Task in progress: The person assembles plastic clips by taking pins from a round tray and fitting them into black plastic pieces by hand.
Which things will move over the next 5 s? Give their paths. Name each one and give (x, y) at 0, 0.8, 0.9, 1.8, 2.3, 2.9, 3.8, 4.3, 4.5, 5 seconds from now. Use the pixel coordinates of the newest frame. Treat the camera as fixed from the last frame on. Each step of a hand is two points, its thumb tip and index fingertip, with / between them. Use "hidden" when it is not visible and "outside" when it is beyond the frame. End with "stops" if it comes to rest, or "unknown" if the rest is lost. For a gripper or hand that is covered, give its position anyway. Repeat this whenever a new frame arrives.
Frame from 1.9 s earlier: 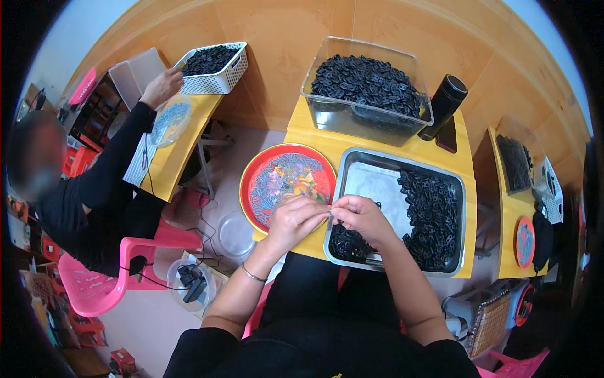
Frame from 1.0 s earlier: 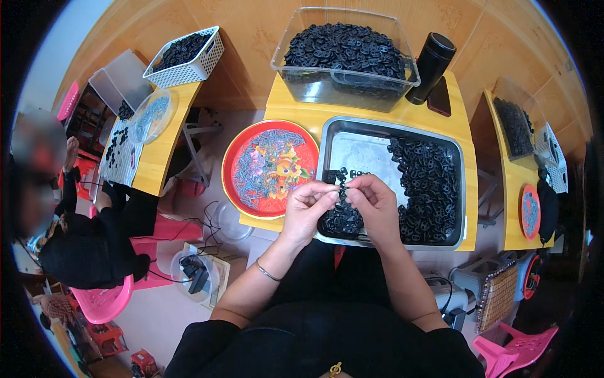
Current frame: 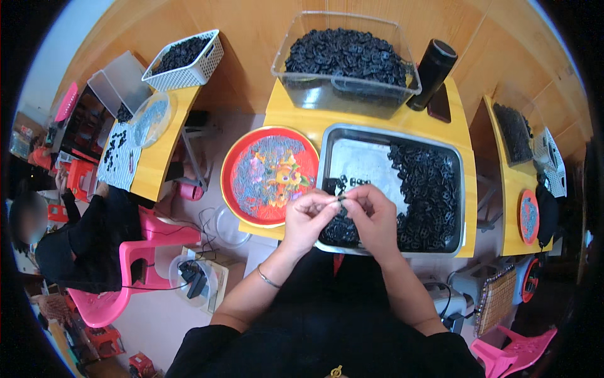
small black plastic clip piece: (342, 199) (345, 196) (345, 199) (408, 200) (425, 200) (396, 216) (374, 216) (374, 213) (372, 215) (369, 216)
black oval plastic piece: hidden hidden hidden hidden (385, 219) (376, 224) (369, 216) (362, 210) stops
left hand: (338, 204)/(337, 197) (338, 197)/(343, 199) (339, 200)/(344, 200) (364, 201)/(375, 188) (384, 219)/(390, 211) (372, 227)/(374, 220) (364, 216)/(367, 208) (358, 212)/(359, 200) (357, 212)/(359, 201) (360, 219)/(360, 204)
right hand: (349, 199)/(349, 194) (354, 200)/(350, 190) (355, 201)/(350, 192) (414, 201)/(415, 194) (427, 202)/(432, 194) (402, 217)/(403, 208) (382, 215)/(379, 207) (378, 219)/(379, 207) (375, 220)/(377, 209) (374, 220)/(376, 212)

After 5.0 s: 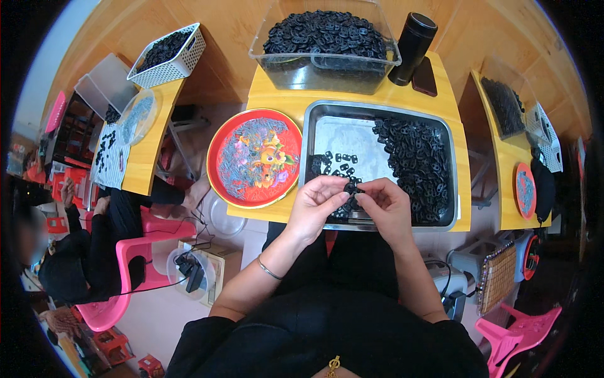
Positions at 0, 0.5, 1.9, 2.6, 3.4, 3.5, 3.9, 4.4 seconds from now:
black oval plastic piece: (350, 189) (350, 192) (351, 210) (354, 217) hidden hidden hidden hidden
left hand: (346, 194)/(346, 179) (346, 198)/(347, 183) (345, 204)/(337, 187) (348, 214)/(347, 195) (301, 53)/(304, 41) (294, 105)/(299, 99) (266, 158)/(271, 151) (268, 154)/(268, 152)
right hand: (362, 195)/(363, 186) (358, 197)/(362, 188) (351, 219)/(351, 199) (354, 226)/(356, 211) (389, 180)/(386, 175) (386, 184)/(384, 180) (380, 192)/(379, 187) (380, 196)/(377, 189)

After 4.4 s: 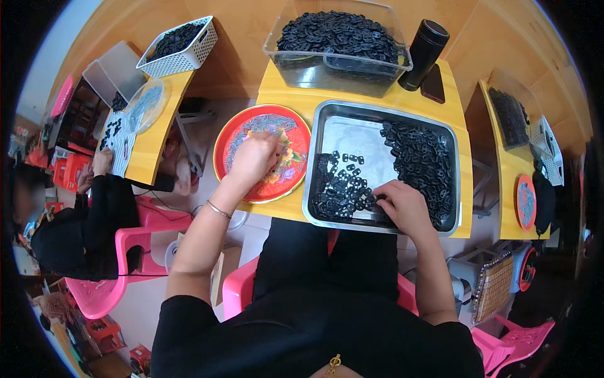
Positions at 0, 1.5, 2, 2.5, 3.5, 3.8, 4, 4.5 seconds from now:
small black plastic clip piece: (379, 198) (368, 195) (362, 196) (361, 198) (423, 181) (411, 186) (398, 190) (373, 195)
black oval plastic piece: hidden hidden hidden hidden hidden (387, 204) (375, 194) (358, 195)
left hand: (277, 150)/(277, 148) (359, 196)/(362, 190) (359, 199)/(355, 186) (355, 199)/(355, 196) (394, 209)/(403, 197) (387, 202)/(391, 195) (375, 197)/(377, 191) (356, 194)/(363, 180)
right hand: (385, 199)/(383, 191) (374, 194)/(374, 189) (371, 196)/(372, 192) (369, 196)/(369, 193) (430, 181)/(428, 174) (419, 184)/(419, 177) (403, 190)/(402, 182) (377, 199)/(377, 188)

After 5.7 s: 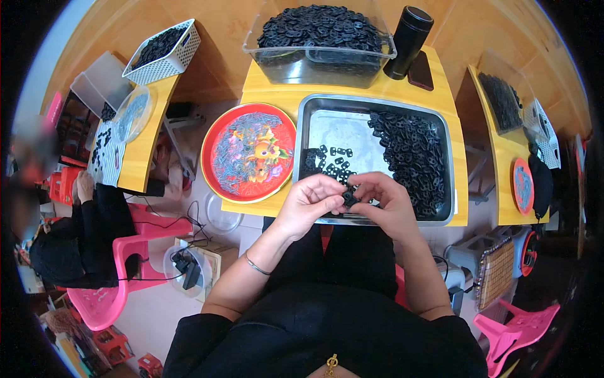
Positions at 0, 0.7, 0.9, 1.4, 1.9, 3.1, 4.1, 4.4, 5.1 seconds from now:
black oval plastic piece: (348, 198) (346, 205) (326, 132) hidden hidden hidden hidden hidden hidden
small black plastic clip piece: hidden hidden hidden hidden (360, 192) (373, 184) (350, 185) stops
left hand: (343, 197)/(343, 186) (342, 198)/(335, 187) (324, 136)/(325, 125) (303, 89)/(300, 80) (272, 166)/(274, 152) (286, 151)/(284, 149) (339, 181)/(342, 174) (342, 180)/(339, 167) (340, 182)/(334, 165)
right hand: (356, 203)/(356, 184) (354, 213)/(350, 191) (375, 181)/(372, 171) (380, 184)/(377, 174) (368, 193)/(367, 187) (380, 179)/(378, 176) (357, 189)/(356, 178) (357, 187)/(358, 176) (351, 186)/(353, 180)

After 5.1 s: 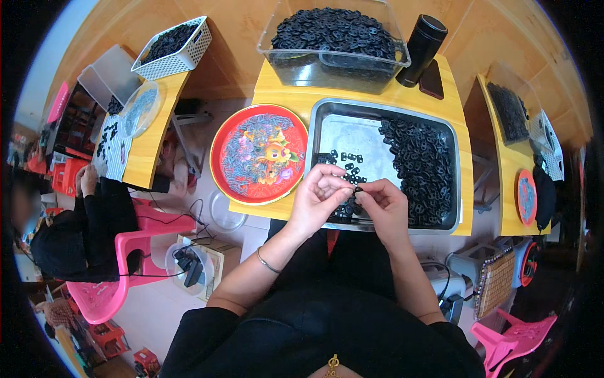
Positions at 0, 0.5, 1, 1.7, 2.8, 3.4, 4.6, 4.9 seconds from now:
small black plastic clip piece: (358, 190) (358, 190) (360, 189) (358, 189) (353, 194) (400, 179) (407, 182) (401, 181)
left hand: (350, 189)/(345, 172) (352, 189)/(353, 186) (350, 187)/(352, 185) (350, 190)/(351, 181) (349, 196)/(350, 190) (361, 179)/(370, 165) (385, 214)/(390, 203) (364, 206)/(366, 199)
right hand: (361, 193)/(363, 187) (364, 193)/(366, 185) (364, 192)/(366, 184) (363, 192)/(362, 181) (363, 193)/(365, 188) (407, 178)/(405, 172) (415, 183)/(413, 173) (405, 184)/(404, 174)

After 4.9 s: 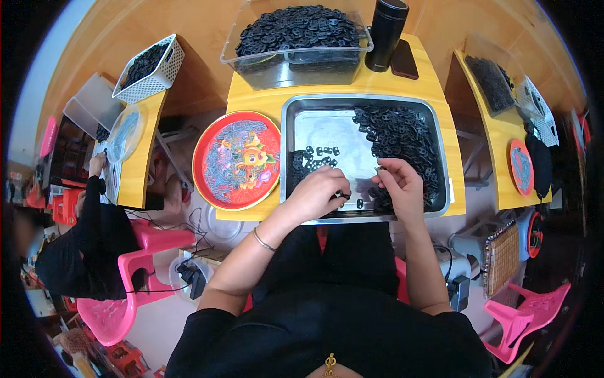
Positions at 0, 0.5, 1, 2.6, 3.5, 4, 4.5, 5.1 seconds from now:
small black plastic clip piece: (379, 168) (357, 184) (350, 187) (344, 192) hidden hidden hidden hidden
black oval plastic piece: (342, 195) (344, 184) (345, 186) (340, 191) (334, 209) hidden hidden hidden
left hand: (346, 198)/(347, 191) (342, 185)/(346, 175) (340, 190)/(344, 177) (336, 195)/(339, 182) (331, 204)/(323, 187) (285, 46)/(280, 42) (253, 157)/(253, 151) (269, 175)/(271, 168)
right hand: (384, 170)/(382, 160) (362, 186)/(360, 174) (356, 189)/(356, 180) (350, 193)/(353, 188) (340, 215)/(339, 201) (364, 176)/(361, 170) (368, 197)/(365, 187) (368, 205)/(364, 198)

